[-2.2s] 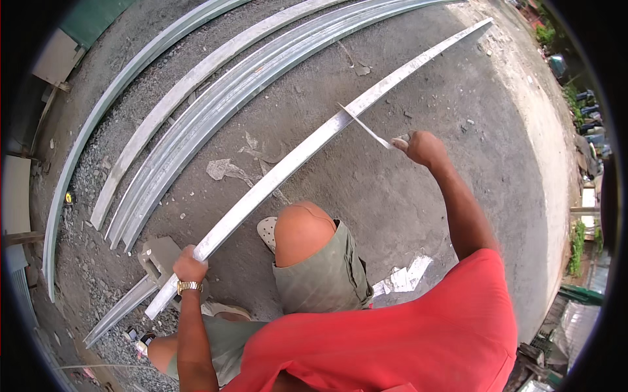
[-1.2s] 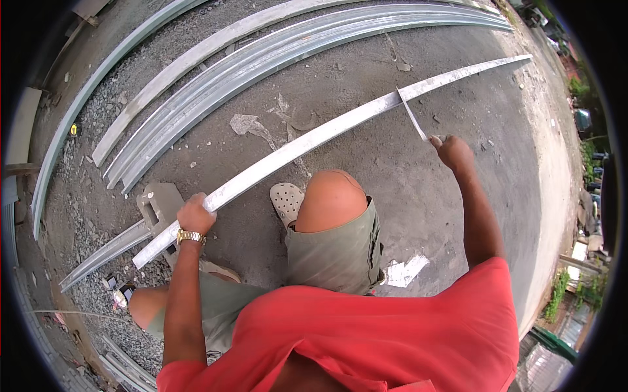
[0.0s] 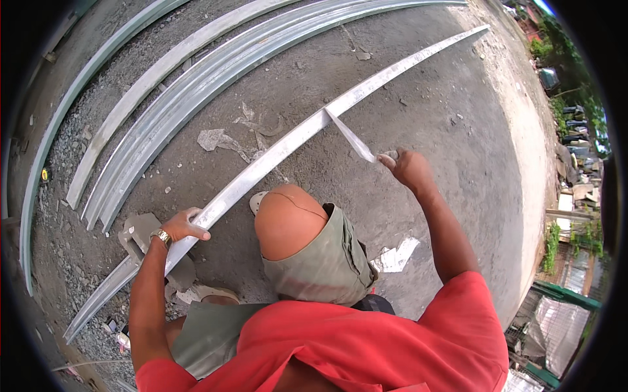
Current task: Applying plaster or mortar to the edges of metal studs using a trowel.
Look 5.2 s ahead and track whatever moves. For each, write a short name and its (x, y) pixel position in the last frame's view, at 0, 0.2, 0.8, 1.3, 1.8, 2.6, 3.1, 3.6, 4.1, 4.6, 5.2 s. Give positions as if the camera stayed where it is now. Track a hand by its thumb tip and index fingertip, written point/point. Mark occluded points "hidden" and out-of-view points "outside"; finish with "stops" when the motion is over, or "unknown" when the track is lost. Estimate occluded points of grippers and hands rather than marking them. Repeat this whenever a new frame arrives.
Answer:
pointed metal trowel with wooden handle: (365, 152) (393, 143) (360, 126) (268, 90) (204, 252) (244, 206) (248, 205) (224, 230) (250, 198) (253, 210) (297, 160)
long whitish metal stud: (300, 134) (303, 127) (245, 150) (231, 156) stops
left hand: (206, 240)/(201, 213) (204, 238)/(190, 201) (174, 257)/(155, 236) (188, 249)/(159, 222) (115, 256)/(98, 236) (107, 271)/(99, 255) (107, 260)/(98, 244) (109, 255)/(101, 242) (112, 257)/(104, 243) (110, 260)/(103, 248) (103, 268)/(94, 256)
right hand: (380, 161)/(396, 161) (401, 153)/(411, 158) (370, 137)/(374, 152) (291, 113)/(301, 120) (221, 246)/(229, 225) (255, 209)/(276, 193) (260, 210)/(285, 200) (240, 228)/(263, 219) (270, 203)/(287, 198) (268, 221)/(290, 214) (319, 172)/(326, 145)

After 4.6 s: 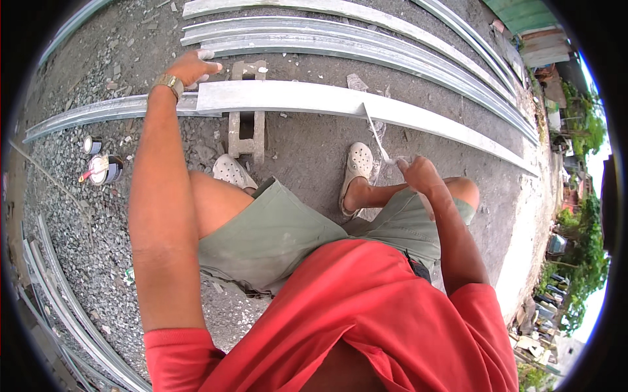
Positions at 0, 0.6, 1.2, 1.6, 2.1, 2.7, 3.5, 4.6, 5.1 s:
pointed metal trowel with wooden handle: (381, 149) (429, 144) (397, 114) (357, 97) (257, 83) (295, 86) (415, 123) (387, 112) (380, 132)
left hand: (219, 67)/(210, 57) (202, 66)/(192, 54) (178, 86)/(169, 74) (183, 80)/(174, 67) (173, 77)/(165, 66) (187, 68)/(177, 58) (178, 74)/(169, 63) (170, 76)/(162, 64) (178, 70)/(174, 58)
right hand: (392, 163)/(402, 171) (443, 159)/(450, 149) (422, 125)/(422, 111) (384, 107)/(384, 89) (291, 97)/(292, 81) (338, 104)/(330, 92) (433, 146)/(435, 133) (410, 123)/(405, 112) (377, 163)/(385, 158)

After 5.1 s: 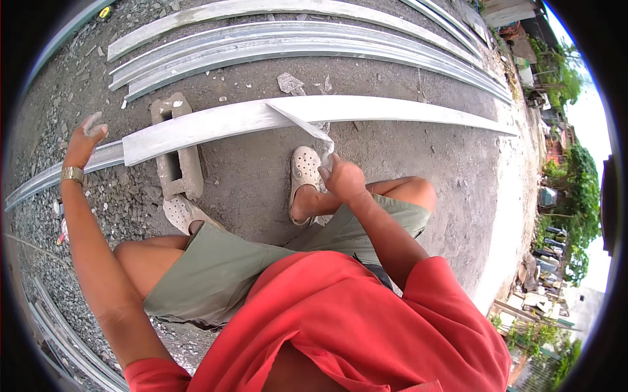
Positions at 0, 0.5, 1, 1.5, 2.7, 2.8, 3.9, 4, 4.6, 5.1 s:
pointed metal trowel with wooden handle: (318, 134) (450, 109) (427, 149) (413, 148) (421, 143) (416, 140) (409, 131) (385, 138) (418, 142) (416, 136)
left hand: (102, 130)/(98, 115) (221, 129)/(220, 87) (241, 137)/(240, 96) unknown
right hand: (319, 169)/(329, 161) (433, 130)/(437, 133) (411, 165)/(415, 170) (399, 163)/(403, 168) (406, 160)/(410, 166) (403, 160)/(407, 166) (397, 151)/(400, 157) (385, 159)/(391, 164) (405, 160)/(408, 166) (406, 156)/(410, 162)

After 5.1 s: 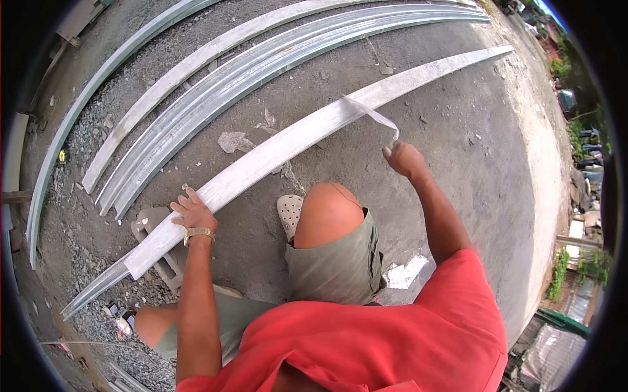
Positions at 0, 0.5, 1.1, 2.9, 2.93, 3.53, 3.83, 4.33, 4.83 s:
pointed metal trowel with wooden handle: (388, 122) (390, 132) (397, 119) (408, 121) (403, 121) (418, 114) (380, 139) (396, 137) (410, 128)
right hand: (385, 153)/(395, 155) (392, 155)/(402, 158) (389, 146)/(397, 150) (398, 148)/(407, 157) (397, 148)/(406, 156) (409, 136)/(416, 148) (380, 168)/(392, 172) (392, 167)/(402, 170) (403, 155)/(412, 160)

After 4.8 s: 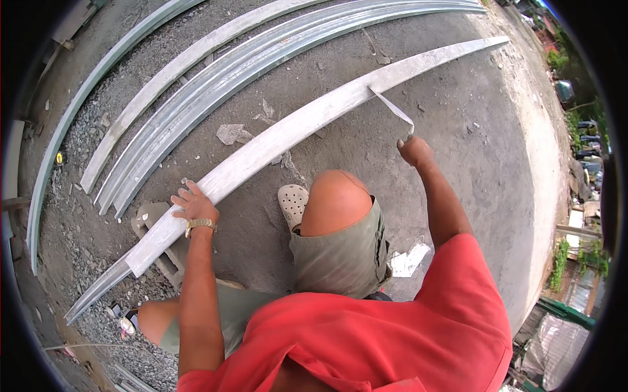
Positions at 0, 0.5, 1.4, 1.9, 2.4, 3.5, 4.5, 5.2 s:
pointed metal trowel with wooden handle: (404, 118) (405, 117) (385, 132) (409, 121) (406, 114) (391, 136) (379, 156) (348, 125)
long whitish metal stud: (286, 132) (286, 132) (284, 132) (289, 131) (289, 130) (292, 125) (316, 130) (286, 150)
right hand: (399, 144)/(407, 149) (398, 144)/(406, 151) (390, 160)/(400, 159) (402, 147)/(408, 154) (396, 138)/(404, 143) (380, 163)/(388, 168) (361, 180)/(370, 184) (340, 156)/(351, 154)

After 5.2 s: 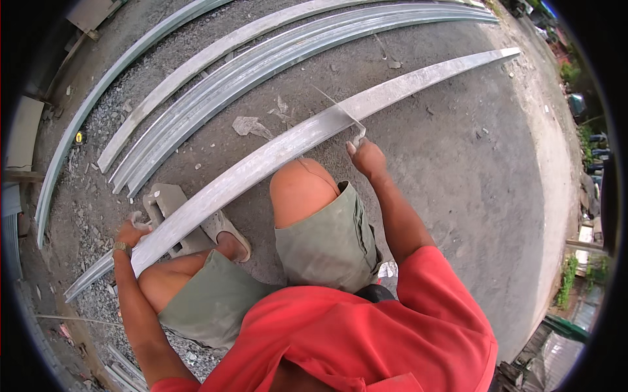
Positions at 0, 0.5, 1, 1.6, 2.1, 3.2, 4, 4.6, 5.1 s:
pointed metal trowel with wooden handle: (354, 120) (346, 119) (383, 93) (379, 110) (323, 127) (360, 113) (368, 101) (319, 122) (393, 90)
left hand: (150, 232)/(138, 216) (146, 234)/(138, 219) (148, 225)/(141, 211) (151, 222)/(144, 209) (146, 223)/(139, 210) (149, 219)/(144, 204) (143, 222)/(135, 207) (147, 218)/(141, 204) (146, 222)/(140, 210)
right hand: (346, 148)/(358, 148) (359, 146)/(362, 143) (380, 121)/(381, 119) (369, 124)/(372, 131) (329, 149)/(338, 149) (352, 137)/(357, 144) (358, 119)/(361, 127) (316, 150)/(325, 151) (383, 102)/(384, 112)

